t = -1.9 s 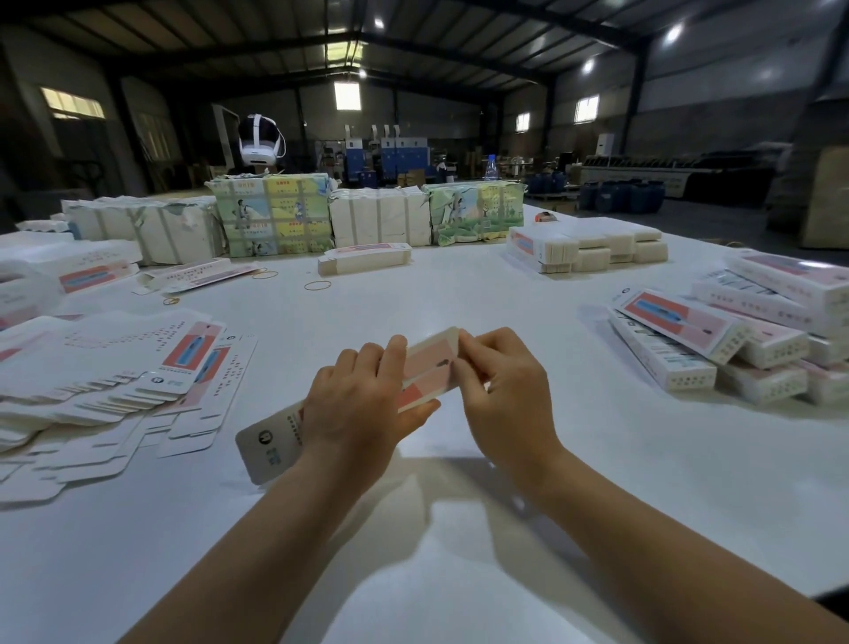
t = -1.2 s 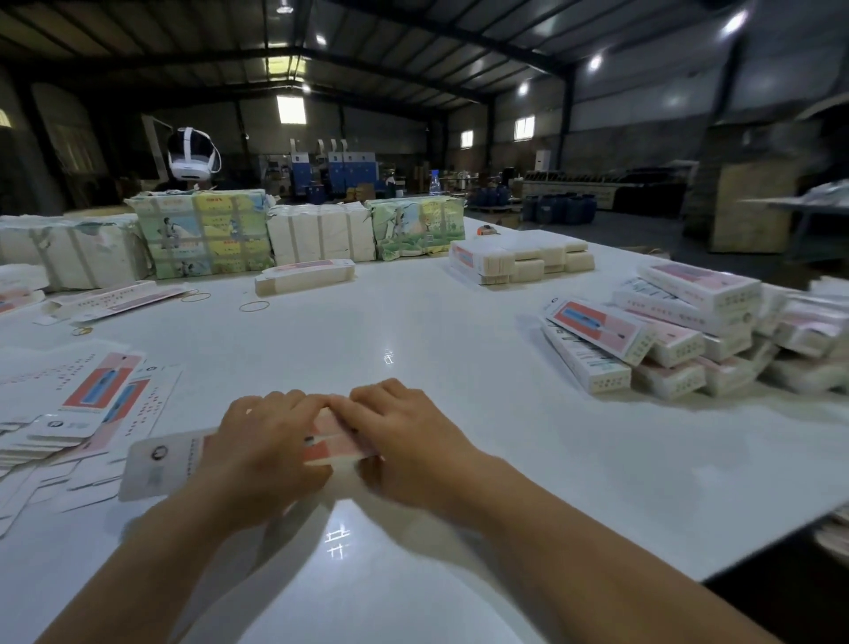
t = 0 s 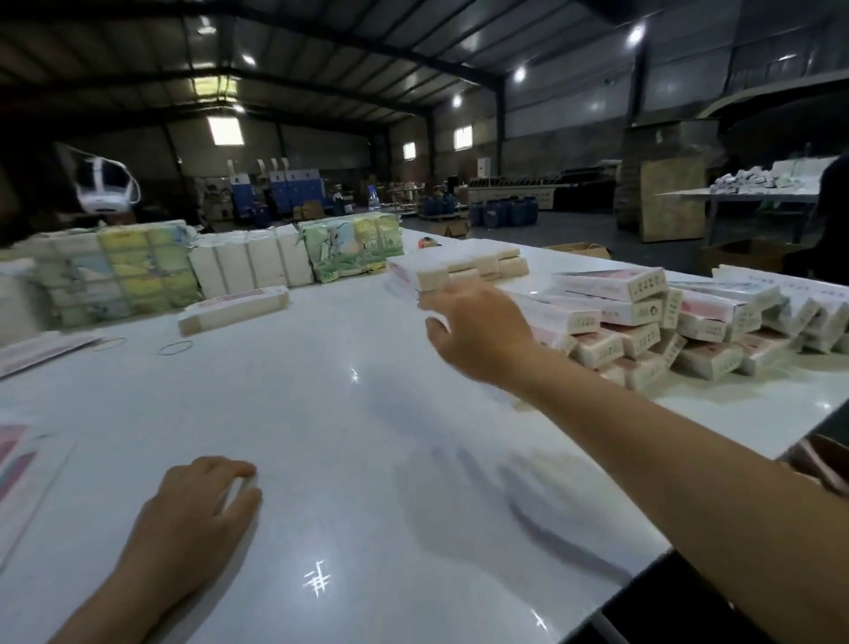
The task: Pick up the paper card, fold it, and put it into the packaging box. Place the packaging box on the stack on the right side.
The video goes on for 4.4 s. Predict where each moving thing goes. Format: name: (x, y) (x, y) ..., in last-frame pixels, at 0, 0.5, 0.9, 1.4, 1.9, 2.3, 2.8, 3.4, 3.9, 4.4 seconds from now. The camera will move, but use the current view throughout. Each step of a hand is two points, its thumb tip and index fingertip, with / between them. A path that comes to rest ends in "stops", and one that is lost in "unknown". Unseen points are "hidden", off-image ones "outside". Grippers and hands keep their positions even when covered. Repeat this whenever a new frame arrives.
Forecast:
white and pink toothbrush box: outside outside outside outside (242, 489) (236, 464) (205, 477) (199, 478) (204, 478) (178, 450)
left hand: (250, 487)/(250, 478) (226, 468)/(238, 457) outside outside (201, 489)/(208, 461) (239, 491)/(217, 419) (266, 503)/(231, 401) (252, 512)/(223, 409) (246, 522)/(226, 439) (229, 464)/(209, 392)
right hand: (431, 311)/(422, 301) (276, 471)/(262, 470) (284, 497)/(271, 488) (281, 488)/(266, 481) (311, 457)/(288, 455) (287, 444)/(278, 435) (261, 410)/(229, 414) (274, 452)/(253, 430) (310, 438)/(281, 434) (285, 423)/(265, 381)

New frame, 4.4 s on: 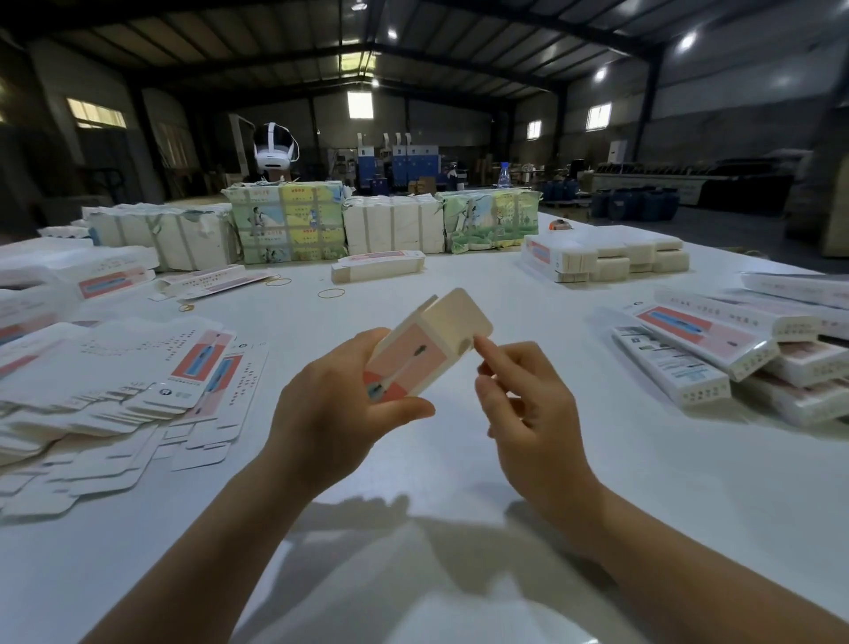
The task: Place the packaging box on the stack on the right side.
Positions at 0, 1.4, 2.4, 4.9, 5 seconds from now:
white and pink toothbrush box: (378, 378) (381, 422) (369, 411) (788, 295) (745, 294)
left hand: (437, 399)/(413, 332) (460, 422)/(422, 374) (435, 426)/(404, 353) unknown
right hand: (483, 374)/(470, 330) (458, 397)/(454, 376) (474, 372)/(460, 342) (813, 298)/(822, 281) (784, 279)/(789, 251)

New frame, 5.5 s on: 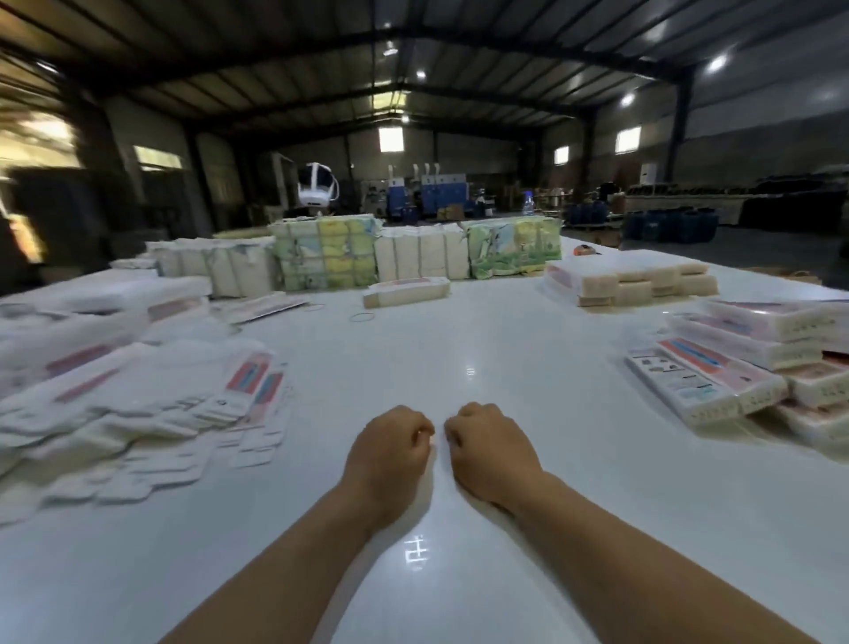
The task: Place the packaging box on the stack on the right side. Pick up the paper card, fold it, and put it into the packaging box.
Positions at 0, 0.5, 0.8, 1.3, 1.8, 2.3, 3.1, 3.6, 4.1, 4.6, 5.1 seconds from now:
white and pink toothbrush box: (235, 377) (234, 389) (234, 379) (352, 331) (419, 433) (408, 413) (393, 423) (398, 391) (408, 411) (405, 421) (405, 423)
left hand: (421, 429)/(429, 431) (261, 372)/(229, 369) (256, 386)/(194, 372) (331, 317)/(321, 312) (375, 419)/(386, 404) (471, 425)/(434, 345) (456, 450)/(427, 380) (433, 415)/(398, 370) (441, 440)/(419, 380) (456, 433)/(423, 387) (451, 434)/(422, 390)
right hand: (460, 438)/(456, 443) (460, 430)/(456, 444) (459, 430)/(454, 438) (455, 431)/(451, 434) (526, 369)/(496, 390) (469, 379)/(452, 382) (481, 411)/(470, 407) (511, 368)/(499, 349) (478, 396)/(475, 391) (483, 397)/(483, 341) (469, 389)/(481, 370)

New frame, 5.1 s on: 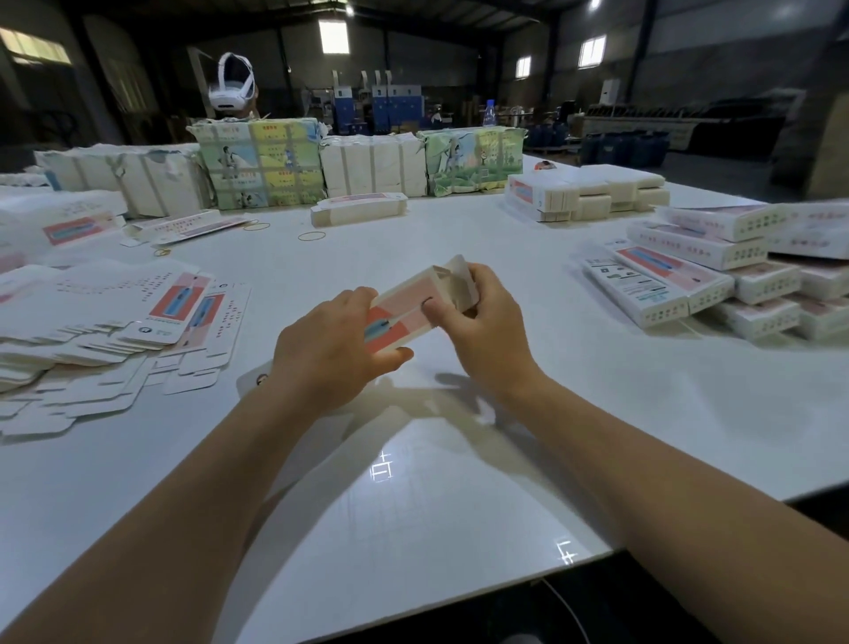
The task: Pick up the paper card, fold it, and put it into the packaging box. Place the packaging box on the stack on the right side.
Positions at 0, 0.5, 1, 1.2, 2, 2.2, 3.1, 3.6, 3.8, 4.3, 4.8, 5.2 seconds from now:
white and pink toothbrush box: (361, 329) (319, 348) (324, 342) (320, 345) (315, 361) (310, 357) (525, 182) (647, 262) (657, 266) stops
white and pink toothbrush box: (165, 303) (165, 303) (165, 303) (165, 303) (165, 303) (165, 303) (165, 303) (165, 303) (165, 303) (165, 303) (149, 299) (183, 282)
left hand: (412, 344)/(378, 301) (408, 328)/(371, 283) (408, 341)/(373, 286) (409, 339)/(372, 284) (416, 323)/(369, 286) (407, 318)/(362, 281) (386, 353)/(371, 329) (394, 355)/(382, 349) (389, 356)/(384, 346) (384, 344)/(382, 344) (178, 308)/(108, 296) (168, 260)/(156, 251)
right hand: (430, 296)/(442, 275) (418, 293)/(398, 283) (419, 281)/(406, 274) (428, 289)/(410, 280) (427, 311)/(417, 315) (424, 312)/(411, 305) (581, 190)/(584, 152) (682, 257)/(679, 229) (541, 231)/(533, 203) (440, 334)/(430, 341) stops

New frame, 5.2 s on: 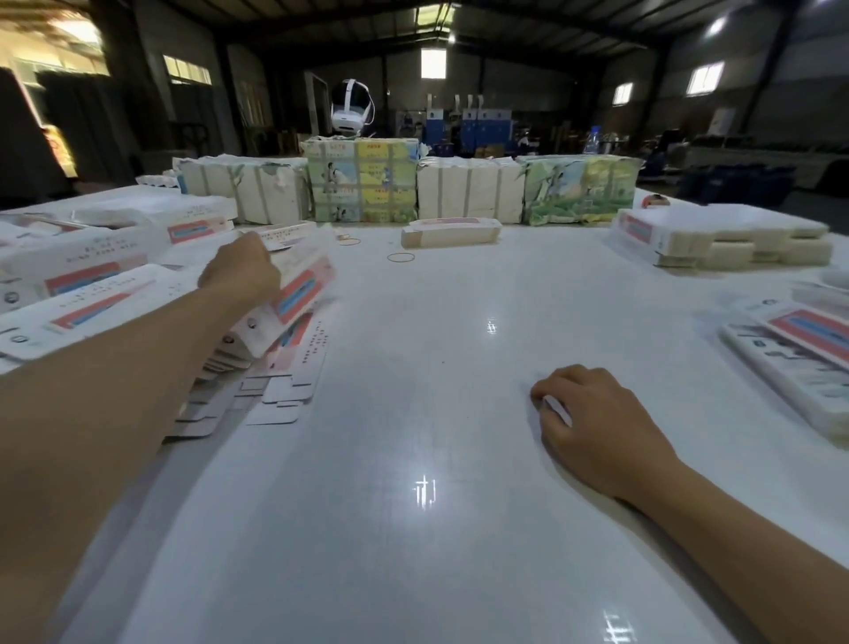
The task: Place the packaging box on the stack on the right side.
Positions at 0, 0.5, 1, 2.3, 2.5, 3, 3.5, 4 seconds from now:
white and pink toothbrush box: (281, 299) (467, 422) (481, 417) (451, 402) (466, 393) (456, 383) (465, 378) (456, 375)
left hand: (269, 273)/(259, 262) (443, 392)/(449, 386) (461, 383)/(455, 351) (515, 437)/(490, 351) (504, 455)/(477, 337) (504, 423)/(468, 332) (542, 399)/(488, 308) (507, 402)/(480, 305)
right hand: (547, 399)/(529, 393) (552, 413)/(546, 388) (559, 387)/(553, 379) (559, 387)/(561, 392) (565, 384)/(564, 379) (552, 386)/(557, 349) (588, 350)/(592, 329) (566, 358)/(571, 319)

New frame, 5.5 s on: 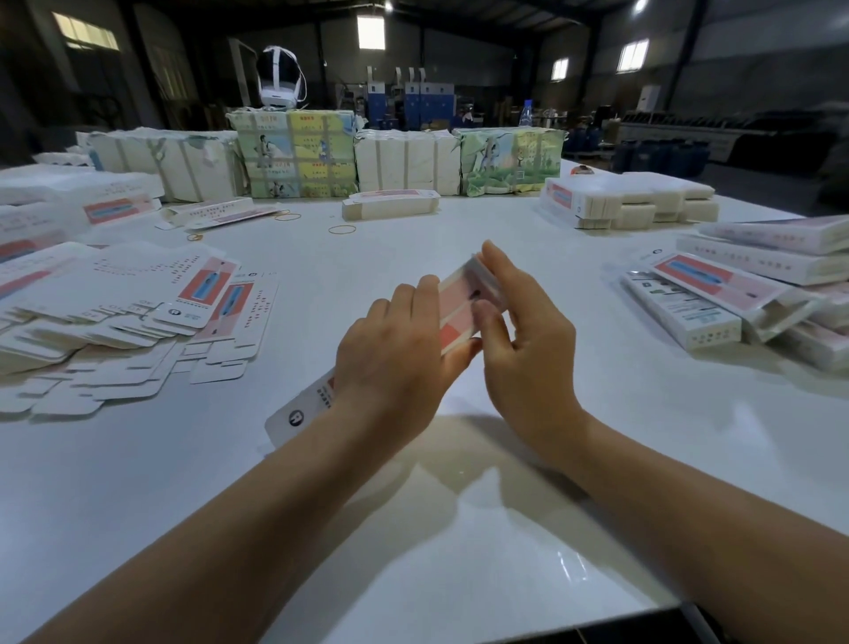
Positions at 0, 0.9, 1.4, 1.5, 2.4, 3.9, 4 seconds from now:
white and pink toothbrush box: (391, 348) (372, 341) (376, 340) (374, 339) (362, 359) (760, 252) (759, 251)
left hand: (477, 330)/(426, 282) (438, 344)/(406, 279) (443, 344)/(410, 280) (444, 341)/(410, 276) (438, 366)/(411, 299) (384, 376)/(375, 351) (397, 364)/(387, 357)
right hand: (487, 300)/(486, 241) (480, 273)/(456, 279) (488, 282)/(478, 269) (489, 283)/(477, 268) (486, 302)/(471, 308) (779, 263)/(793, 251) (775, 246)/(791, 232)

